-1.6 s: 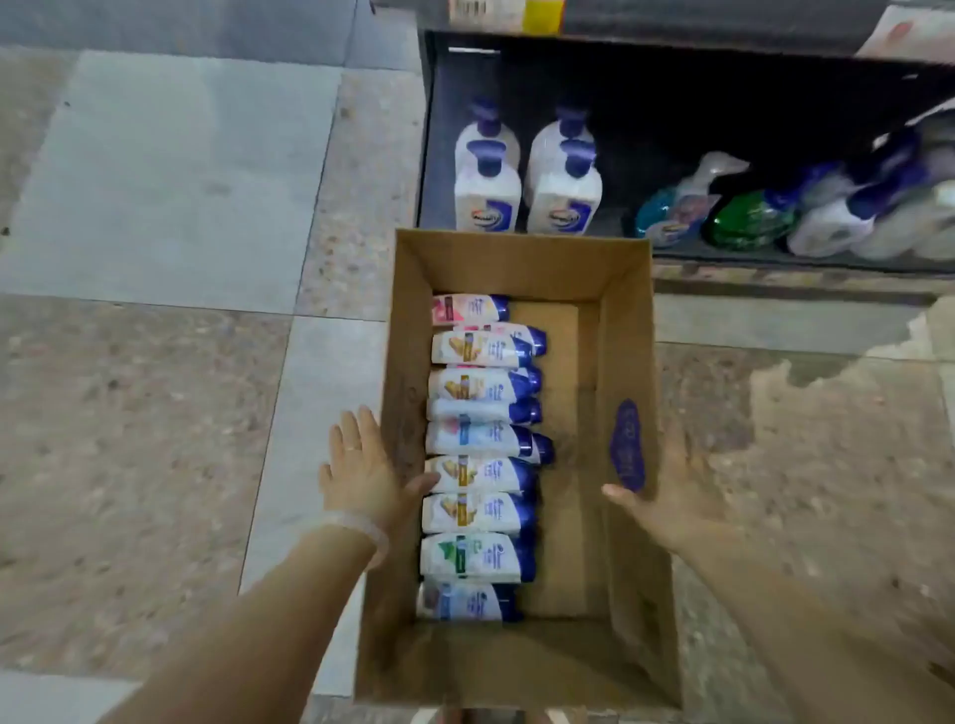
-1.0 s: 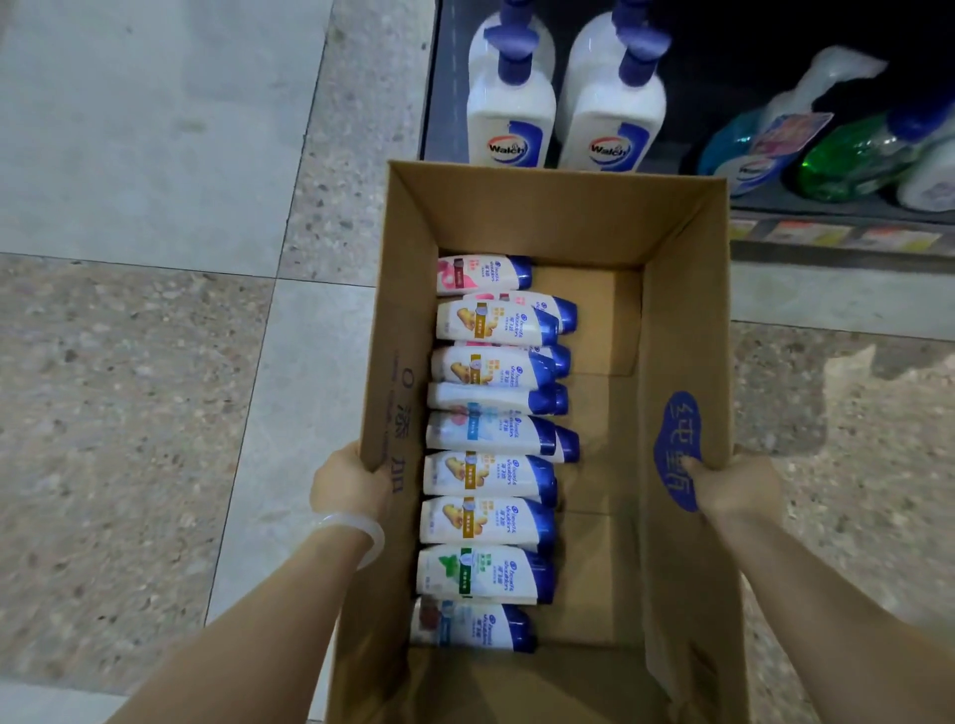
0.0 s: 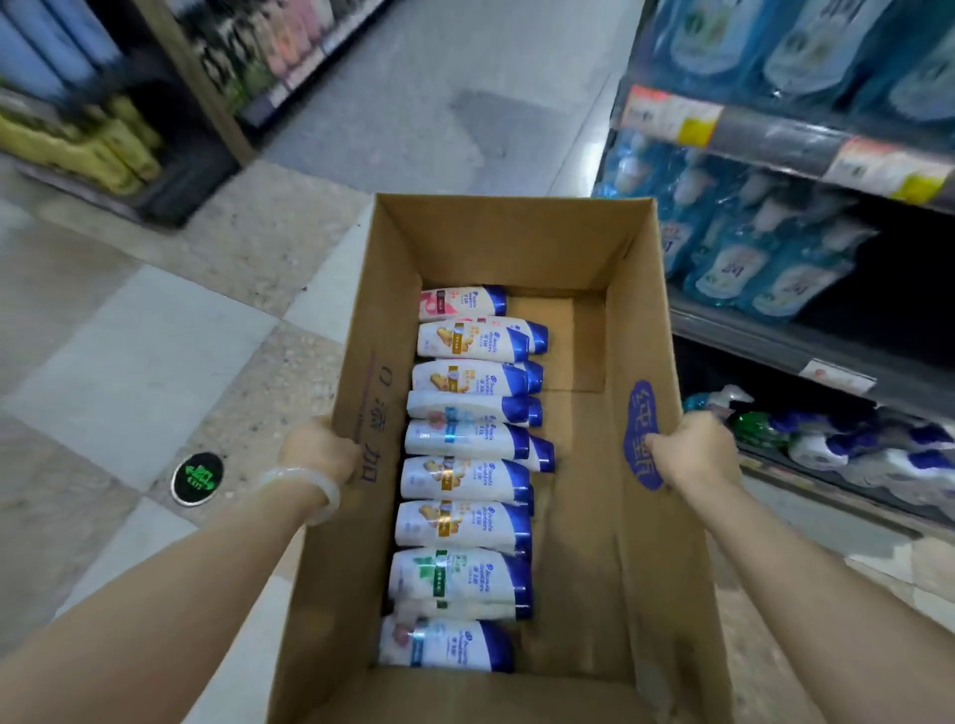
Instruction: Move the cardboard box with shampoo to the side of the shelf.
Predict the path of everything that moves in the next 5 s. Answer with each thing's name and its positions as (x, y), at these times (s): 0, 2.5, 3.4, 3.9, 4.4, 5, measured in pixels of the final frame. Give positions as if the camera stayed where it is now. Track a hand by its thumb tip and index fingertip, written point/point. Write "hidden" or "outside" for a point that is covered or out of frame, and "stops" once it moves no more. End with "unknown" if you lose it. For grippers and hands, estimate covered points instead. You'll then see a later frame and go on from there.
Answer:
open cardboard box: (510, 470) outside outside outside outside outside
left hand: (352, 445)/(360, 448) outside outside outside outside outside
right hand: (651, 437)/(660, 454) outside outside outside outside outside

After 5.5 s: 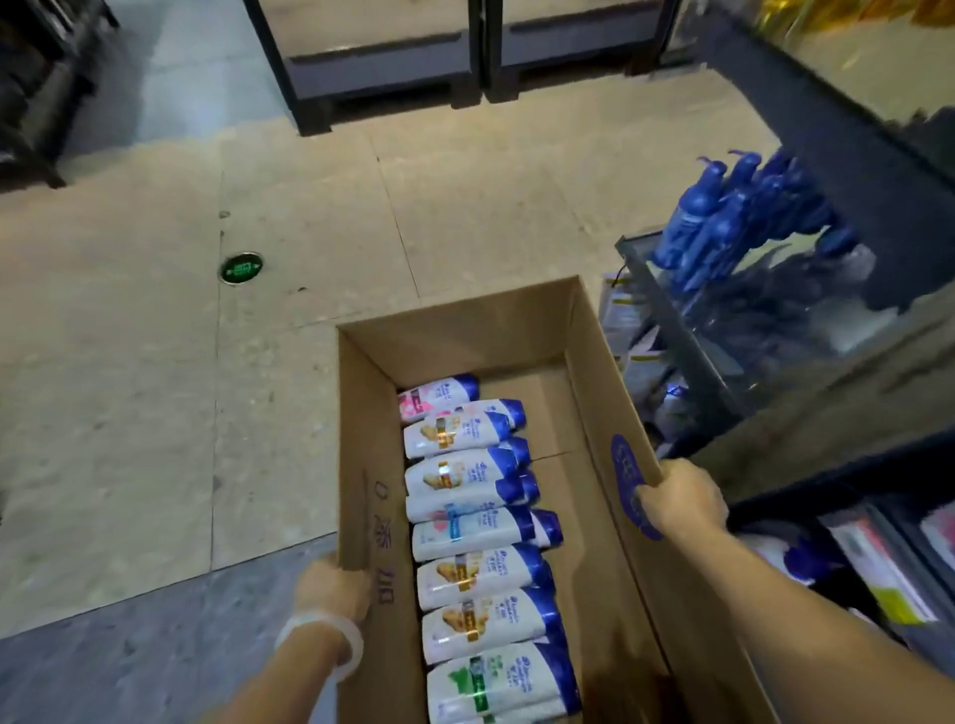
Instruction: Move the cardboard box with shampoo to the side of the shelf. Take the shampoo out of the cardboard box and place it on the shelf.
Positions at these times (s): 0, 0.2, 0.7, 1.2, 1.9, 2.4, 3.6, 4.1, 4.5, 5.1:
open cardboard box: (507, 508) (510, 477) (510, 463) (510, 450) (510, 450) (510, 450) (510, 450) (510, 450) (510, 450) hidden
white shampoo bottle with gold ginger label: (480, 573) (480, 573) (480, 573) (480, 573) (480, 573) (480, 573) (491, 495) (544, 409) (666, 244) hidden
white shampoo bottle with gold ginger label: (489, 624) (489, 624) (489, 624) (489, 624) (489, 624) (489, 624) (504, 523) (576, 444) (718, 326) hidden
left hand: (364, 571)/(372, 578) (395, 508)/(397, 507) (428, 483)/(431, 489) (442, 494)/(397, 475) (449, 461)/(447, 466) (469, 439)/(468, 430) (496, 507)/(490, 490) (547, 432)/(550, 423) (666, 283)/(672, 270) unknown
right hand: (643, 484)/(648, 485) (606, 436)/(616, 446) (581, 445)/(595, 447) (570, 466)/(596, 445) (518, 490)/(535, 502) (479, 523)/(497, 533) (495, 511)/(510, 518) (552, 430)/(568, 430) (669, 303)/(704, 301) unknown

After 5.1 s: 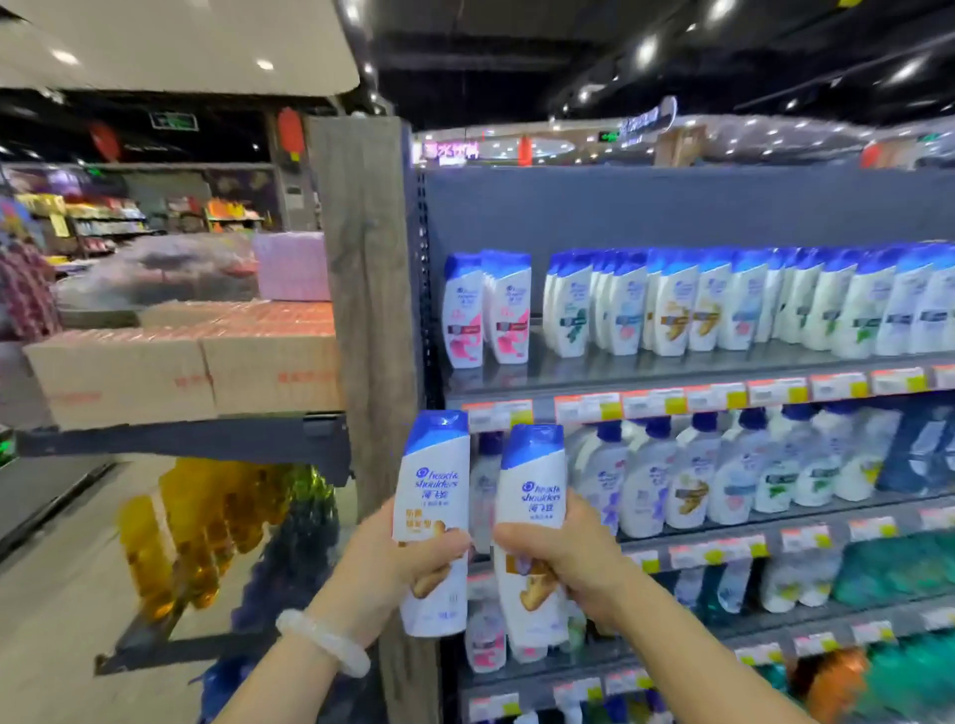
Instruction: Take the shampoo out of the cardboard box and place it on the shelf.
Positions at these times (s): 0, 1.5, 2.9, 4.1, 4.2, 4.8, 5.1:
white shampoo bottle with gold ginger label: (433, 522) (700, 287) (693, 304) stops
white shampoo bottle with gold ginger label: (531, 534) (752, 288) (717, 314) (713, 316) (714, 315) (738, 303) (738, 303)
left hand: (471, 542)/(454, 524) (721, 296)/(714, 287) (711, 314)/(690, 301) (704, 322)/(679, 308) (703, 322)/(677, 308) (707, 320)/(656, 305) (658, 367)/(613, 348)
right hand: (497, 543)/(504, 526) (725, 289)/(734, 277) (713, 340)/(717, 324) (711, 338)/(714, 322) (711, 338)/(714, 322) (736, 298)/(751, 286) (668, 357)/(662, 345)

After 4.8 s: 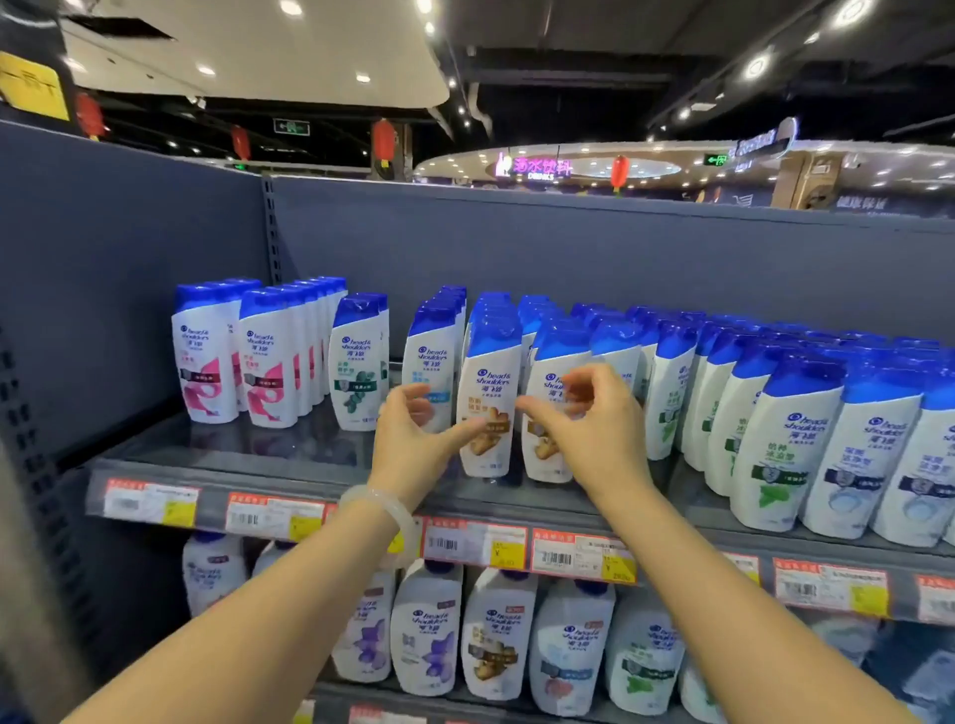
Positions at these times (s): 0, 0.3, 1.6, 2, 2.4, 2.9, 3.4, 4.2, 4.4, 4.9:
left hand: (487, 420)/(433, 383) (350, 484)/(306, 441) outside outside outside outside outside outside outside outside
right hand: (517, 396)/(560, 380) (326, 479)/(360, 453) outside outside outside outside outside outside outside outside

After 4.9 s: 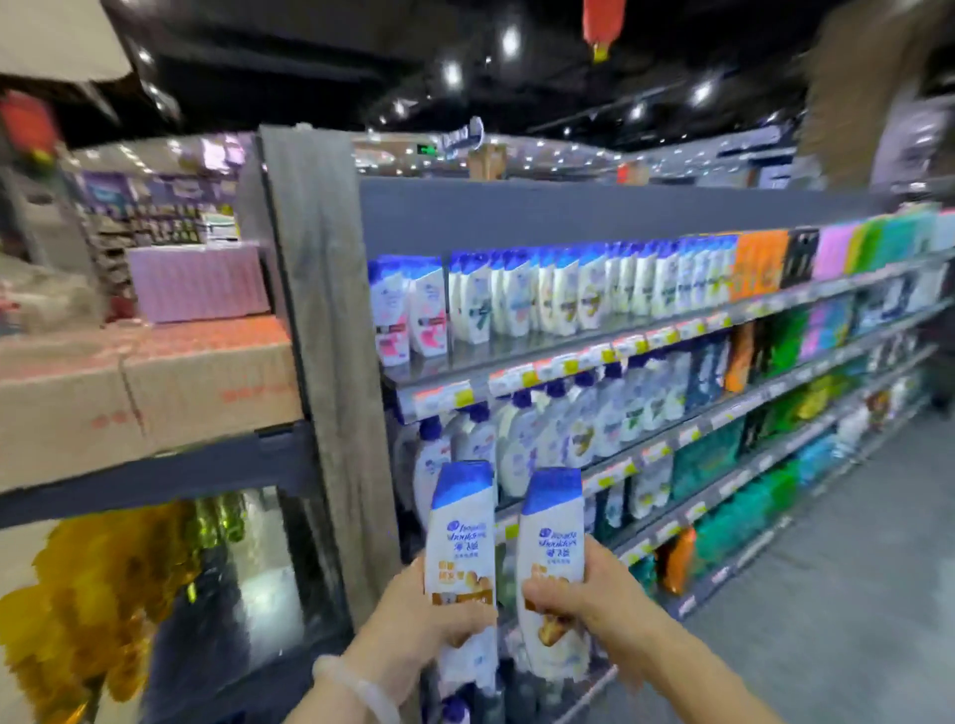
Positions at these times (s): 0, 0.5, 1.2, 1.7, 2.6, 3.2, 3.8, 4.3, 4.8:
white shampoo bottle with gold ginger label: (461, 575) (714, 406) (644, 330) (604, 306) (579, 282) (576, 296) stops
white shampoo bottle with gold ginger label: (552, 572) (799, 399) (698, 322) (616, 278) (599, 295) stops
left hand: (501, 642)/(484, 575) (753, 443)/(725, 417) (663, 353)/(653, 337) (621, 325)/(613, 311) (601, 298)/(579, 285) (591, 311)/(568, 300) stops
right hand: (519, 603)/(524, 567) (773, 414)/(761, 393) (680, 335)/(678, 323) (604, 288)/(598, 281) (599, 319)/(598, 304) (599, 321)/(598, 307) (600, 320)/(597, 306) (597, 324)/(586, 301) (596, 324)/(587, 300)

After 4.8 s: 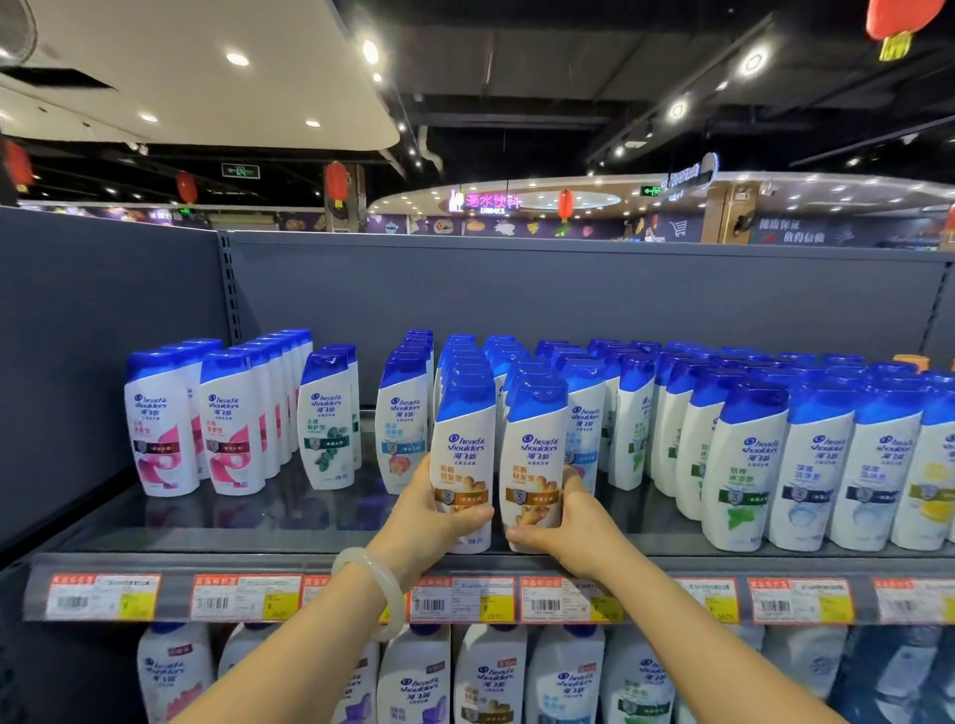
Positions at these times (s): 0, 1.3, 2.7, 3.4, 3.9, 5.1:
left hand: (491, 508)/(467, 460) (489, 516)/(464, 462) outside unknown
right hand: (505, 526)/(536, 462) (496, 524)/(524, 463) outside outside outside outside

